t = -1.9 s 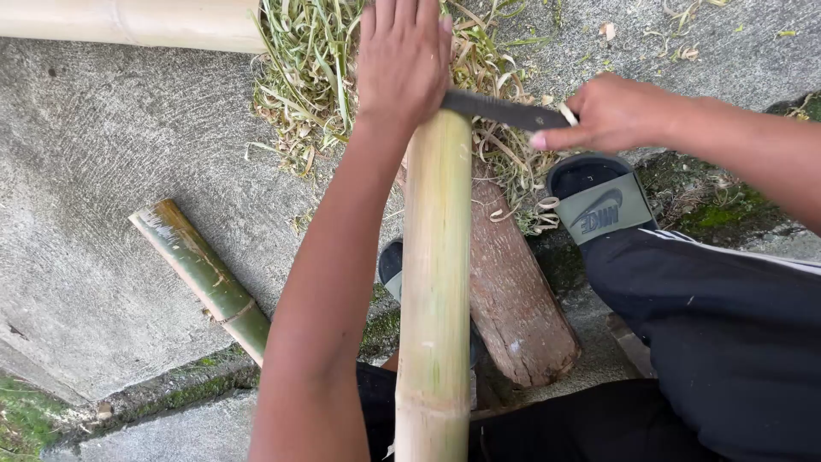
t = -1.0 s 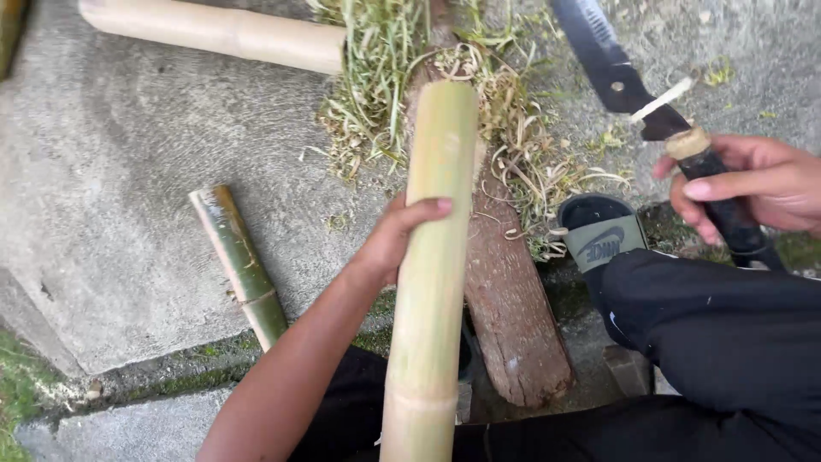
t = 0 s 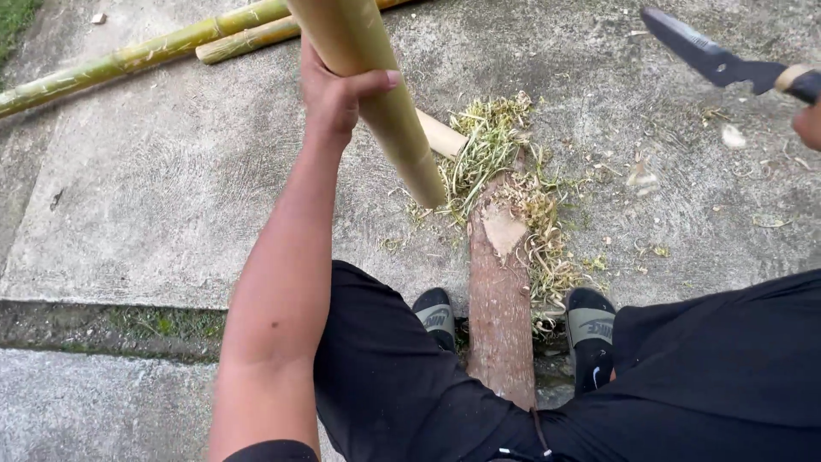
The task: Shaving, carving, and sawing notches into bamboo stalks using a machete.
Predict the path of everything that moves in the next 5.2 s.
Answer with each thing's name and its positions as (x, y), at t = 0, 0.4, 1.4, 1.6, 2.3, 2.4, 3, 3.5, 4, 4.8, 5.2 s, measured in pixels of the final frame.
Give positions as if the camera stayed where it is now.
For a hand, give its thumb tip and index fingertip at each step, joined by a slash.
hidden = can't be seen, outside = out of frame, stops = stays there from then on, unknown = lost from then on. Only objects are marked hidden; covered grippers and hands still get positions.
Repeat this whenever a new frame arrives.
shaved bamboo tube: (378, 90) (364, 115) (377, 133) (377, 140) (391, 135) (397, 128) (460, 116) (448, 161) (478, 153) (448, 175) (434, 199)
black-handled machete: (763, 74) (721, 138) (705, 139) (709, 141) (716, 125) (726, 119) (762, 121) (777, 110) outside (553, 259) (496, 306)
left hand: (392, 78)/(347, 19) (393, 79)/(325, 31) (392, 66)/(367, 35) (366, 52)/(355, 32) (406, 109)/(364, 62) (414, 101)/(359, 42) (463, 52)/(370, 14) (445, 135)/(397, 38) (458, 93)/(402, 67) (415, 134)/(378, 119) (376, 169)/(351, 166)
right hand: (797, 97)/(787, 86) (747, 173)/(764, 160) (731, 181)/(751, 171) (732, 180)/(755, 167) (729, 167)/(755, 155) (738, 162)/(763, 151) (755, 152)/(788, 157) (769, 151)/(805, 129) (755, 55)/(790, 50) (533, 263)/(545, 284) (490, 307)/(495, 319)

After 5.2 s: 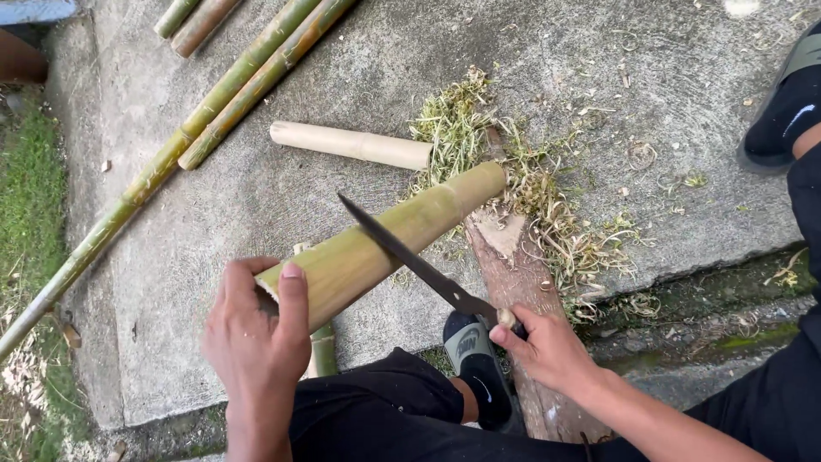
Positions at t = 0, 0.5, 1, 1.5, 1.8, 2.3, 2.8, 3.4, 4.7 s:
shaved bamboo tube: (391, 237) (386, 236) (389, 238) (391, 233) (377, 235) (375, 236) (372, 239) (373, 236) (370, 231)
black-handled machete: (503, 318) (493, 305) (513, 277) (487, 310) (485, 303) (504, 294) (505, 296) (499, 299) (539, 255)
left hand: (287, 267)/(270, 267) (289, 267)/(270, 266) (297, 274)/(274, 266) (298, 269)/(277, 262) (270, 260)/(260, 261) (263, 258)/(257, 262) (254, 254)/(248, 268) (256, 252)/(250, 267) (304, 263)/(248, 234)
right hand: (493, 328)/(511, 328) (483, 313)/(496, 318) (507, 274)/(525, 304) (479, 315)/(496, 329) (482, 306)/(501, 324) (490, 313)/(506, 321) (499, 291)/(516, 308) (487, 319)/(497, 320) (512, 265)/(531, 283)

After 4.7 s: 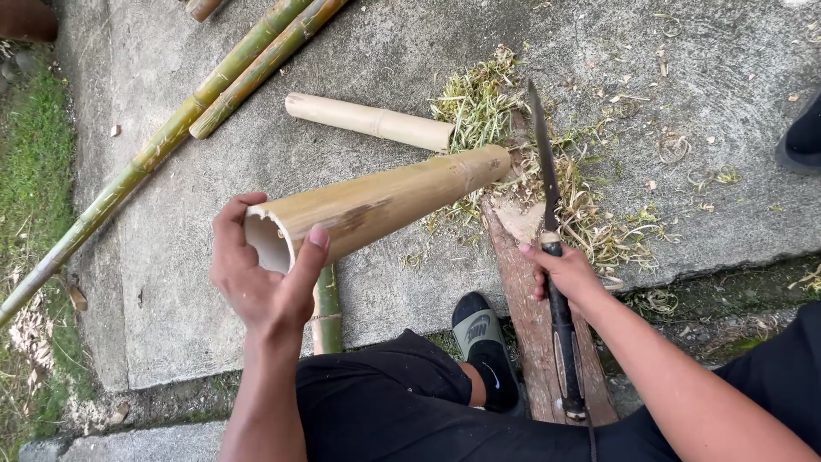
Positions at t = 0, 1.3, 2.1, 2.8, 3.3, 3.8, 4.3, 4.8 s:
shaved bamboo tube: (385, 203) (504, 168) (334, 145) (347, 179) (364, 244) (378, 252) (371, 249) (358, 239)
black-handled machete: (550, 239) (678, 29) (609, 150) (545, 200) (491, 289) (504, 279) (516, 268) (525, 262)
left hand: (317, 232)/(260, 200) (534, 266)/(467, 163) (332, 116)/(245, 79) (285, 159)/(228, 86) (258, 284)/(229, 254) (273, 319)/(250, 253) (248, 311)/(234, 242) (244, 250)/(215, 232)
right hand: (523, 248)/(541, 267) (592, 53)/(605, 72) (566, 180)/(580, 195) (540, 203)/(540, 234) (478, 292)/(500, 306) (498, 280)/(508, 297) (513, 265)/(529, 300) (521, 263)/(533, 298)

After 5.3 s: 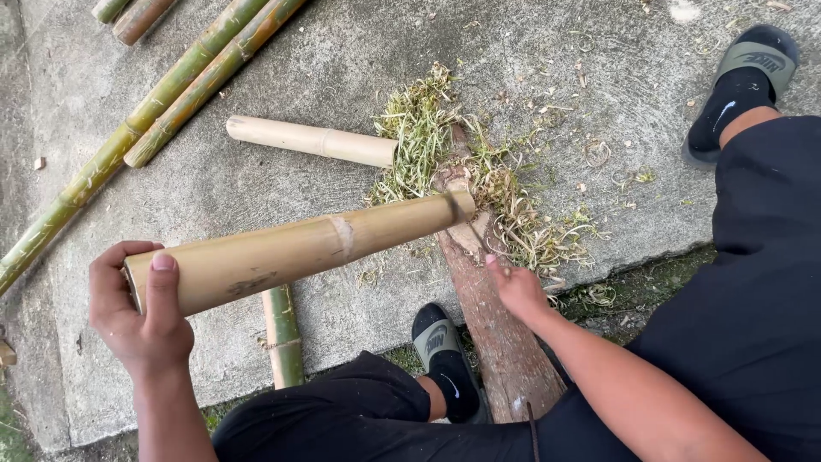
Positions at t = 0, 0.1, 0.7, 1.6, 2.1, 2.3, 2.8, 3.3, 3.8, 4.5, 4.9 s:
black-handled machete: (495, 261) (484, 260) (445, 283) (445, 279) (457, 273) (492, 255) (482, 261) (484, 257) (488, 254) (450, 277) (450, 274)
left hand: (168, 262)/(157, 256) (167, 261)/(158, 256) (146, 258)/(143, 258) (162, 267)/(140, 248) (166, 254)/(135, 235) (166, 259)/(127, 237) (167, 259)/(137, 244) (170, 263)/(141, 250) (165, 262)/(142, 253) (158, 260)/(142, 253) (168, 266)/(149, 249)
right hand: (489, 263)/(499, 293) (478, 259)/(493, 292) (432, 287)/(458, 300) (434, 283)/(460, 298) (447, 278)/(467, 297) (487, 251)/(505, 290) (472, 259)/(494, 294) (476, 257)/(495, 293) (479, 252)/(496, 288) (445, 273)/(463, 295) (445, 273)/(467, 299)

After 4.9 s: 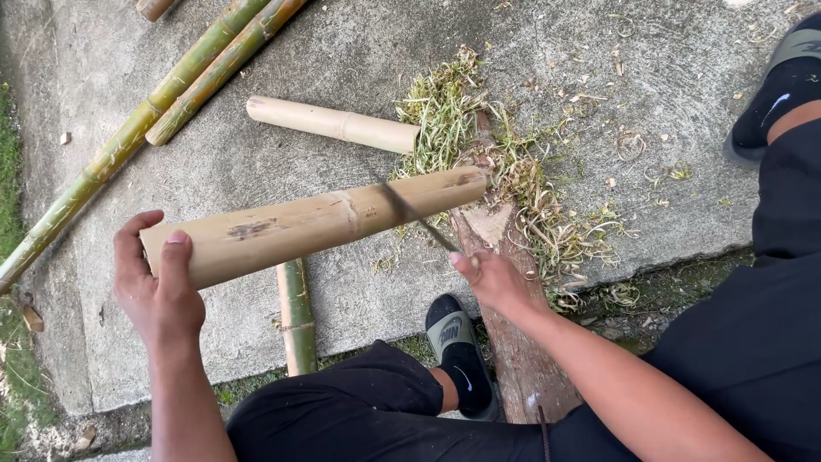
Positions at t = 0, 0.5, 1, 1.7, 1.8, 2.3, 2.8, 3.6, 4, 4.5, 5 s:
shaved bamboo tube: (325, 219) (331, 222) (335, 220) (338, 222) (341, 223) (358, 231) (360, 237) (349, 235) (358, 236) (357, 243) (367, 243)
black-handled machete: (466, 259) (457, 263) (458, 269) (493, 254) (490, 251) (503, 249) (510, 252) (479, 268) (472, 274) (473, 268) (502, 260)
left hand: (180, 240)/(161, 221) (191, 251)/(168, 215) (206, 252)/(180, 220) (217, 256)/(183, 225) (218, 254)/(183, 223) (243, 269)/(207, 224) (235, 278)/(210, 226) (217, 263)/(186, 224) (230, 252)/(202, 229) (240, 277)/(208, 228) (259, 259)/(229, 225)
right hand: (461, 258)/(481, 286) (454, 264)/(475, 291) (450, 271)/(474, 296) (487, 253)/(510, 291) (485, 250)/(507, 290) (495, 248)/(513, 288) (500, 248)/(516, 288) (469, 270)/(498, 296) (463, 270)/(494, 301) (468, 262)/(493, 296) (494, 261)/(512, 295)

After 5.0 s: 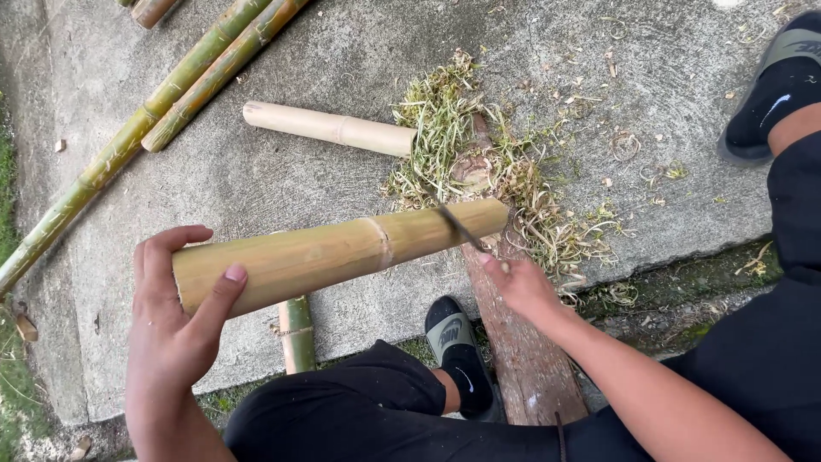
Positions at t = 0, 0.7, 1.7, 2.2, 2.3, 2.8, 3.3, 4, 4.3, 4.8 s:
shaved bamboo tube: (349, 248) (332, 243) (325, 244) (327, 248) (328, 249) (331, 250) (327, 243) (327, 239) (323, 235) (198, 258)
black-handled machete: (491, 259) (480, 273) (478, 276) (478, 274) (502, 255) (508, 253) (511, 249) (530, 237) (549, 237) (498, 298)
left hand: (238, 268)/(207, 234) (195, 252)/(176, 246) (180, 253)/(178, 263) (184, 266)/(202, 285) (186, 272)/(205, 291) (182, 284)/(206, 289) (167, 267)/(198, 288) (162, 265)/(191, 286) (175, 273)/(180, 270) (135, 273)/(76, 227)
right hand: (483, 261)/(502, 294) (472, 276)/(497, 300) (461, 278)/(489, 294) (462, 276)/(489, 292) (490, 252)/(513, 284) (498, 250)/(518, 285) (500, 247)/(517, 285) (522, 236)/(539, 267) (539, 246)/(560, 248) (358, 256)/(349, 154)

